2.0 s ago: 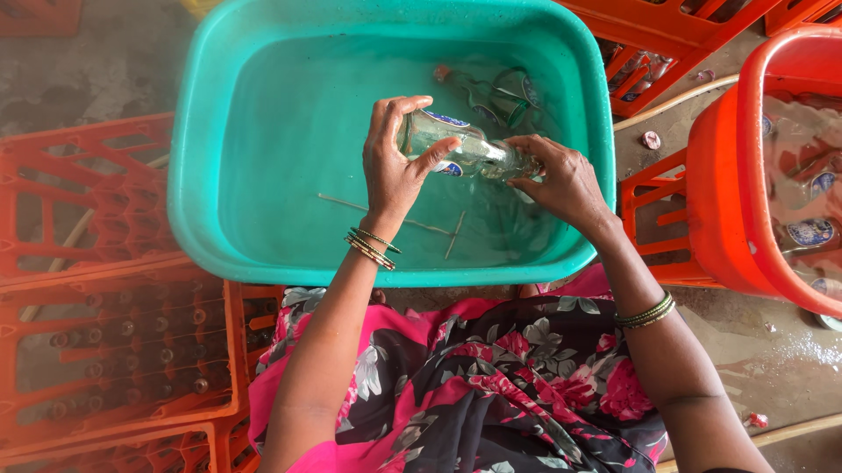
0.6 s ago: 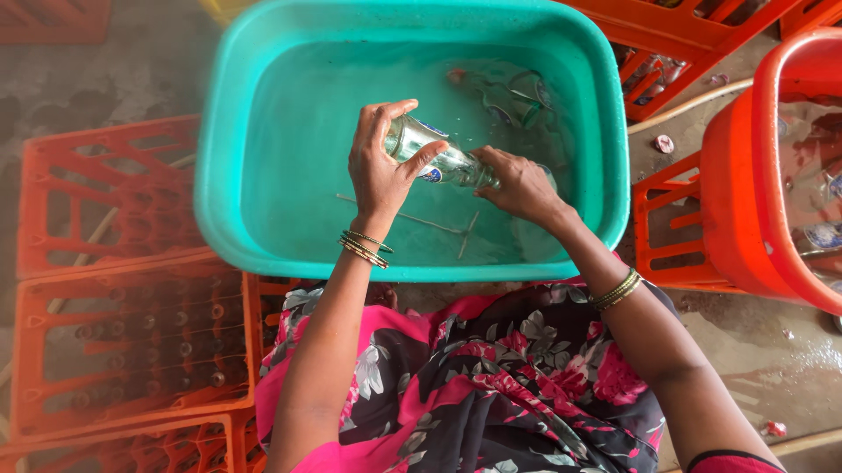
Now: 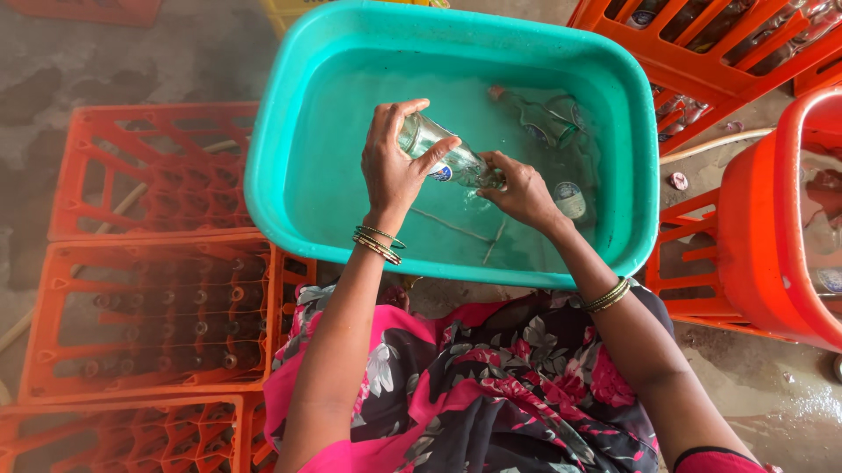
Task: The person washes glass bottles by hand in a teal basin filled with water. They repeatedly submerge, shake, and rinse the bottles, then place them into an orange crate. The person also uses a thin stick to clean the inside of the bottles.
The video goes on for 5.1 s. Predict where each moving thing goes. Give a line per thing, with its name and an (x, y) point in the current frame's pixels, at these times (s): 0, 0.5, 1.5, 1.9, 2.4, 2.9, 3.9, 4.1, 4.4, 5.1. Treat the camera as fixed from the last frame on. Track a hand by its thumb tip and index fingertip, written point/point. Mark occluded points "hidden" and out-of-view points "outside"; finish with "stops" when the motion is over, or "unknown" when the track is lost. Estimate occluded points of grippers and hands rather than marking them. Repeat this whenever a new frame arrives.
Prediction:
clear glass bottle with blue label: (447, 154) (422, 111) (454, 131) (463, 127) (453, 118) (451, 137) (465, 132) (456, 131) (453, 136) (459, 125)
left hand: (457, 139)/(423, 105) (382, 117)/(396, 135) (442, 182)/(440, 130) (446, 157)/(461, 141) (452, 161)/(443, 134) (461, 179)/(431, 144) (470, 170)/(456, 151) (465, 166)/(445, 150) (464, 164)/(445, 149) (462, 174)/(432, 137)
right hand: (479, 195)/(480, 156) (478, 125)/(484, 117) (494, 37)/(506, 74) (482, 81)/(475, 58) (499, 133)/(502, 127) (438, 123)/(449, 114) (508, 115)/(505, 87) (511, 135)/(511, 130) (476, 117)/(492, 85) (518, 138)/(533, 126)

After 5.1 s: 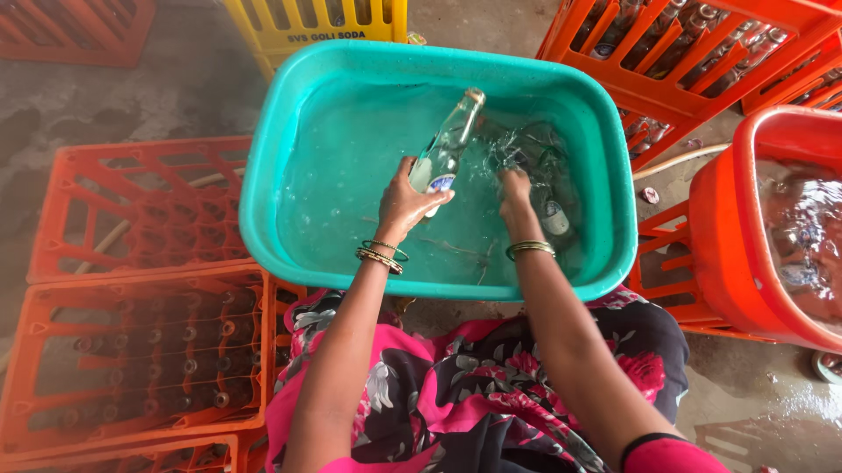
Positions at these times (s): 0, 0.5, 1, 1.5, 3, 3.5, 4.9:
clear glass bottle with blue label: (446, 150) (448, 162) (448, 212) (443, 217) (452, 204) (449, 189) (453, 130)
left hand: (452, 195)/(421, 162) (431, 200)/(417, 163) (420, 216)/(421, 198) (428, 238)/(417, 212) (436, 230)/(421, 208) (431, 213)/(416, 197) (412, 148)/(402, 132)
right hand: (501, 160)/(514, 149) (470, 141)/(479, 112) (463, 225)/(467, 192) (464, 239)/(462, 207) (506, 216)/(505, 198) (498, 180)/(477, 160) (508, 90)/(511, 76)

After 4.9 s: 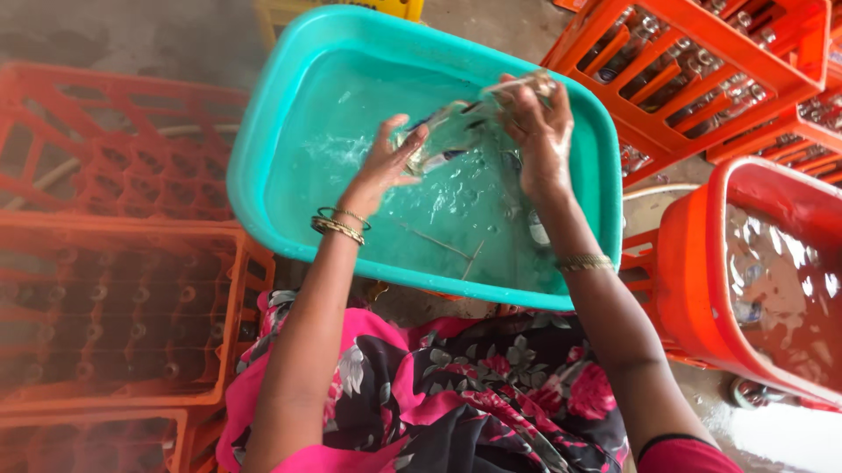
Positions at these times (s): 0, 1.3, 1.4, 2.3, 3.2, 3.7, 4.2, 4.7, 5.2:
clear glass bottle with blue label: (463, 125) (457, 193) (444, 199) (442, 221) (453, 200) (470, 176) (469, 182) (457, 168) (449, 169)
left hand: (420, 135)/(407, 118) (420, 164)/(416, 169) (427, 196)/(409, 169) (408, 225)/(403, 199) (414, 232)/(403, 196) (433, 159)/(427, 150) (407, 149)/(404, 141) (421, 141)/(407, 138) (436, 137)/(410, 119)
right hand: (528, 94)/(530, 82) (512, 202)/(513, 193) (492, 221)/(497, 205) (485, 251)/(486, 228) (499, 185)/(511, 185) (543, 168)/(531, 183) (535, 180)/(530, 190) (521, 201)/(530, 178) (500, 219)/(509, 188)

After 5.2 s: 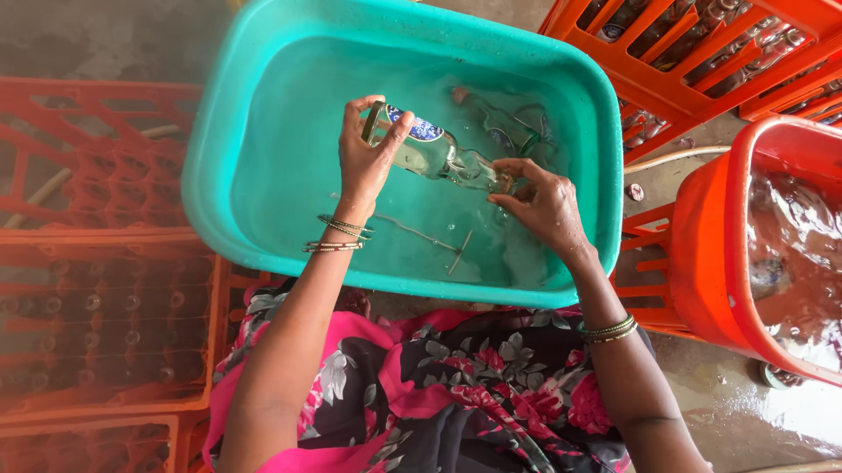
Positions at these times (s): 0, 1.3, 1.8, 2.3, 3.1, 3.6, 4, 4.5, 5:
clear glass bottle with blue label: (432, 151) (422, 148) (427, 142) (444, 152) (443, 148) (452, 132) (465, 118) (445, 104) (471, 160)
left hand: (412, 117)/(385, 98) (420, 116)/(379, 88) (428, 123)/(398, 76) (387, 117)/(394, 124) (415, 112)/(400, 86) (431, 128)/(406, 74) (494, 179)/(460, 101) (473, 161)/(444, 106) (475, 214)/(490, 192)
right hand: (491, 201)/(499, 166) (469, 212)/(480, 174) (470, 209)/(482, 171) (498, 184)/(504, 151) (487, 214)/(500, 177) (489, 204)/(491, 177) (477, 195)/(461, 180) (493, 164)/(483, 182) (499, 134)/(508, 89)

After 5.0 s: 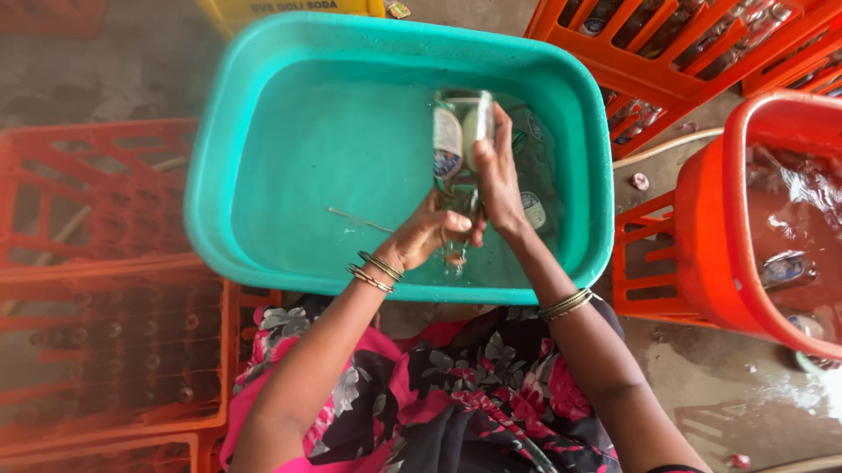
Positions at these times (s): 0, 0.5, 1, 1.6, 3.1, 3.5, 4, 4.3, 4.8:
clear glass bottle with blue label: (459, 168) (456, 172) (422, 88) (42, 355) hidden hidden hidden hidden hidden
glass bottle with red top: (487, 133) (487, 133) hidden hidden (497, 127) (467, 142) (455, 157) (468, 169) (471, 177)
left hand: (466, 220)/(480, 198) (470, 209)/(465, 185) (439, 141)/(401, 78) (39, 380)/outside (37, 358)/(26, 341) (254, 229)/(256, 200) (467, 185)/(440, 161) (461, 195)/(443, 163) (464, 201)/(455, 164)
right hand: (481, 142)/(490, 98) (477, 151)/(477, 143) (494, 206)/(491, 189) (507, 220)/(497, 227) (498, 139)/(515, 105) (466, 166)/(475, 159) (475, 196)/(479, 137) (479, 169)/(490, 131) (510, 162)/(506, 155)

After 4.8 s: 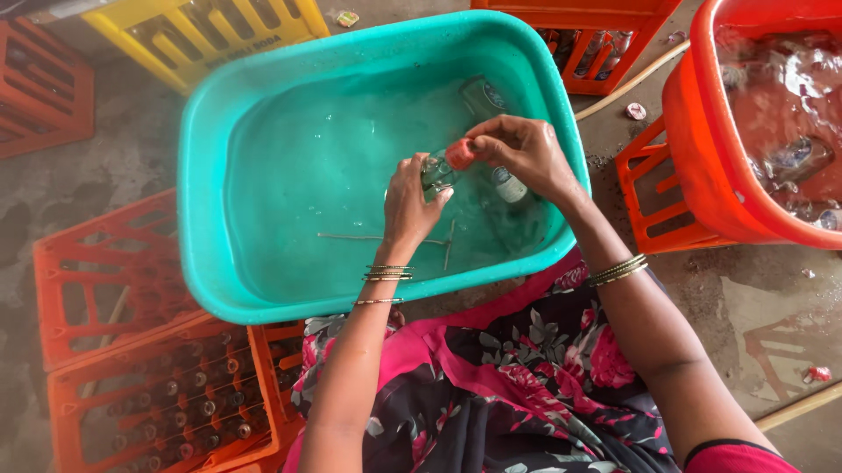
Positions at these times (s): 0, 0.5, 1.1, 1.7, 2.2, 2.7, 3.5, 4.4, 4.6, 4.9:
glass bottle with red top: (434, 172) (424, 174) (425, 180) (424, 199) (342, 180) (226, 240) (218, 265) (278, 199) (293, 163) (412, 144)
left hand: (450, 191)/(430, 157) (437, 189)/(420, 156) (446, 193)/(427, 162) (436, 216)/(441, 182) (357, 191)/(328, 168) (245, 238)/(198, 230) (235, 254)/(201, 243) (246, 175)/(258, 176) (293, 129)/(289, 134) (443, 128)/(426, 124)
right hand: (478, 141)/(473, 134) (476, 148)/(478, 146) (466, 153)/(460, 149) (459, 161)/(461, 151) (555, 163)/(532, 143) (590, 275)/(574, 261) (449, 354)/(437, 340) (559, 274)/(558, 253) (635, 201)/(645, 194) (613, 100)/(609, 87)

